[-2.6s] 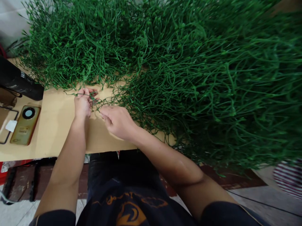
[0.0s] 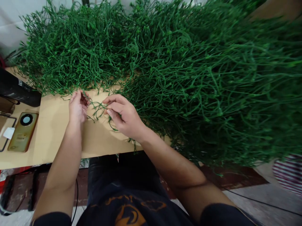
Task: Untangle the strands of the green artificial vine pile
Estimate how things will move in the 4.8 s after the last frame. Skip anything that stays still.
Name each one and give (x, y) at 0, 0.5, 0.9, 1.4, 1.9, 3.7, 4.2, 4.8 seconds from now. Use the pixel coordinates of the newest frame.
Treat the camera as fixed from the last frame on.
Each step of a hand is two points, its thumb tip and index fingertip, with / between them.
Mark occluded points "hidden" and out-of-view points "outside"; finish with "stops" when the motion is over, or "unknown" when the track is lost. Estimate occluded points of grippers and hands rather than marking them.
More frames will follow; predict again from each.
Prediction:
small green vine sprig: (86, 99) (80, 100) (75, 102) (75, 102) (75, 102) (75, 102) (71, 113) (19, 163)
left hand: (80, 88)/(82, 92) (72, 88)/(75, 92) (100, 96)/(100, 100) (111, 99)/(106, 105) (104, 95)/(103, 102) (56, 134)/(55, 132) (70, 100)/(69, 103) (28, 166)/(31, 165)
right hand: (109, 111)/(107, 116) (124, 102)/(118, 111) (125, 104)/(121, 114) (122, 102)/(118, 109) (119, 103)/(115, 110) unknown

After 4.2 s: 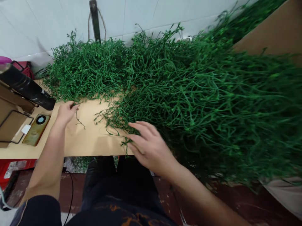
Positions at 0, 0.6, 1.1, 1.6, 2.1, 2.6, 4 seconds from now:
small green vine sprig: (77, 114) (36, 143) (26, 176) hidden hidden hidden hidden
left hand: (78, 105)/(77, 107) (39, 151)/(40, 152) (28, 181)/(30, 182) unknown
right hand: (129, 143)/(126, 137) (122, 141)/(119, 133) (125, 145)/(121, 137) (126, 145)/(121, 138) (131, 148)/(125, 141) (130, 147)/(125, 141) (86, 32)/(85, 36)

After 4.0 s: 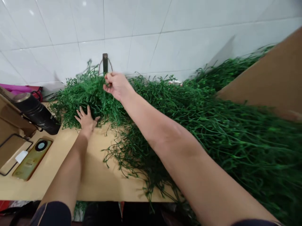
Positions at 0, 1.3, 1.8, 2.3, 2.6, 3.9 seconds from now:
tangled green vine bunch: (100, 82) hidden outside (76, 168) (79, 164) (83, 149)
left hand: (100, 115)/(88, 106) (110, 92)/(96, 74) (90, 116)/(89, 116) (83, 133)/(92, 135) (86, 138)/(87, 126) (90, 133)/(89, 126)

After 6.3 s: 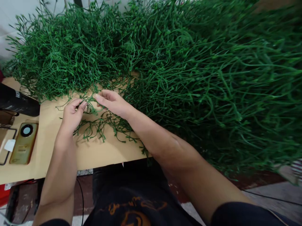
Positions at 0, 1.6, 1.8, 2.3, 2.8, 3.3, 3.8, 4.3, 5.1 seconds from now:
tangled green vine bunch: (90, 126) (89, 122) (90, 122) (87, 119) (91, 119) (89, 122) (88, 116) (92, 121) (87, 116)
left hand: (88, 102)/(86, 107) (89, 104)/(85, 112) (89, 104)/(86, 111) (87, 102)/(87, 108) (84, 100)/(83, 108) (89, 101)/(87, 109) (80, 98)/(80, 105) (88, 100)/(87, 109) (77, 96)/(78, 104)
right hand: (91, 96)/(97, 103) (92, 102)/(101, 105) (94, 105)/(101, 106) (93, 124)/(102, 126) (222, 69)/(193, 76) (97, 103)/(98, 104) (92, 114)/(109, 120) (129, 83)/(131, 71) (88, 124)/(101, 129)

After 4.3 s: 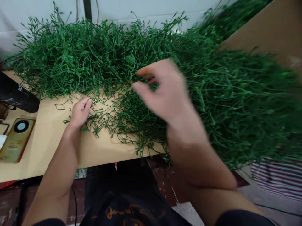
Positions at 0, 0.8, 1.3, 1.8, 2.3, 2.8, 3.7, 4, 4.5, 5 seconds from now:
tangled green vine bunch: (93, 119) (88, 115) (93, 119) (93, 118) (91, 117) (93, 120) (96, 119) stops
left hand: (91, 100)/(89, 108) (81, 95)/(80, 103) (89, 97)/(86, 106) unknown
right hand: (134, 87)/(136, 78) (95, 119)/(107, 125) (139, 79)/(141, 67) (95, 103)/(96, 108) (117, 113)/(115, 122) (147, 81)/(139, 68) (96, 94)/(100, 101) (99, 93)/(100, 100) (99, 88)/(100, 94) (91, 100)/(95, 100)

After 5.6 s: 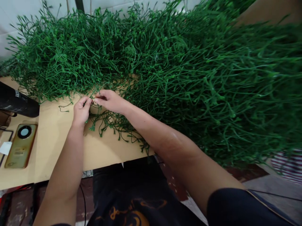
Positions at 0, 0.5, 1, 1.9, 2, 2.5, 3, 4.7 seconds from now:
right hand: (93, 101)/(97, 103) (98, 104)/(105, 107) (118, 119)/(128, 129) (93, 104)/(96, 108) (93, 109)/(97, 112) (94, 102)/(94, 94) (94, 105)/(98, 111) (123, 86)/(122, 75)

